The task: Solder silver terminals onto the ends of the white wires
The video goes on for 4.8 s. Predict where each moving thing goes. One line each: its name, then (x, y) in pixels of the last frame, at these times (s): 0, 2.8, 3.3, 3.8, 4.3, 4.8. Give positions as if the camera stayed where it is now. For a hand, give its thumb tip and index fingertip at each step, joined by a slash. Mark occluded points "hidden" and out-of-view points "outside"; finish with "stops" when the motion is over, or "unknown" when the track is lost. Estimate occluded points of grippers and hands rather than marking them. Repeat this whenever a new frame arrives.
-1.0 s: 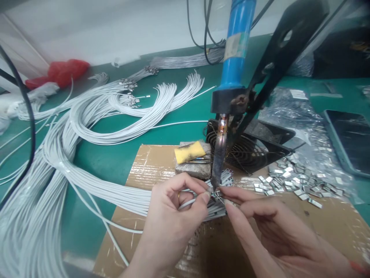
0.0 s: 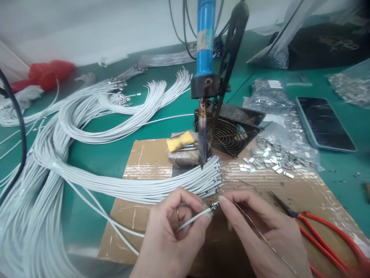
white wire with silver terminal: (191, 221) (187, 252) hidden hidden hidden hidden
white wire: hidden hidden (204, 215) (192, 215) (190, 210) (189, 248)
thin solder wire: (263, 238) (263, 244) (277, 222) (286, 207) (295, 212) (318, 211)
left hand: (218, 212)/(202, 218) (173, 241)/(182, 258) (188, 224)/(207, 225) (173, 218)/(181, 213) (172, 218)/(186, 213) (170, 238)/(176, 251)
right hand: (220, 197)/(222, 211) (219, 193)/(203, 186) (253, 194)/(227, 189) (295, 197)/(270, 194) (285, 194)/(264, 194) (256, 175)/(252, 172)

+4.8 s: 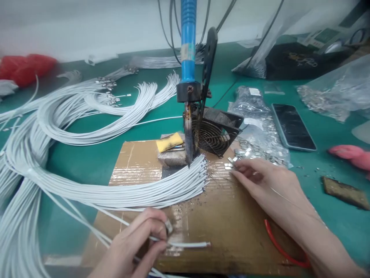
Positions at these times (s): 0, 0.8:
white wire: (176, 245) (167, 219)
thin solder wire: (286, 201) (264, 231)
left hand: (158, 237)/(164, 248) (193, 200)/(186, 216)
right hand: (238, 173)/(235, 170) (213, 204)/(212, 210)

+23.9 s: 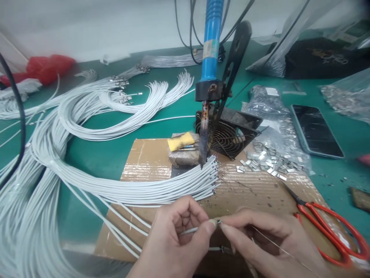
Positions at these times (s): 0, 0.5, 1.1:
white wire: (190, 230) (189, 232) (189, 223)
small silver terminal: (219, 222) (213, 211) (215, 212)
left hand: (219, 221)/(205, 231) (218, 212)/(205, 232) (214, 211)/(205, 216)

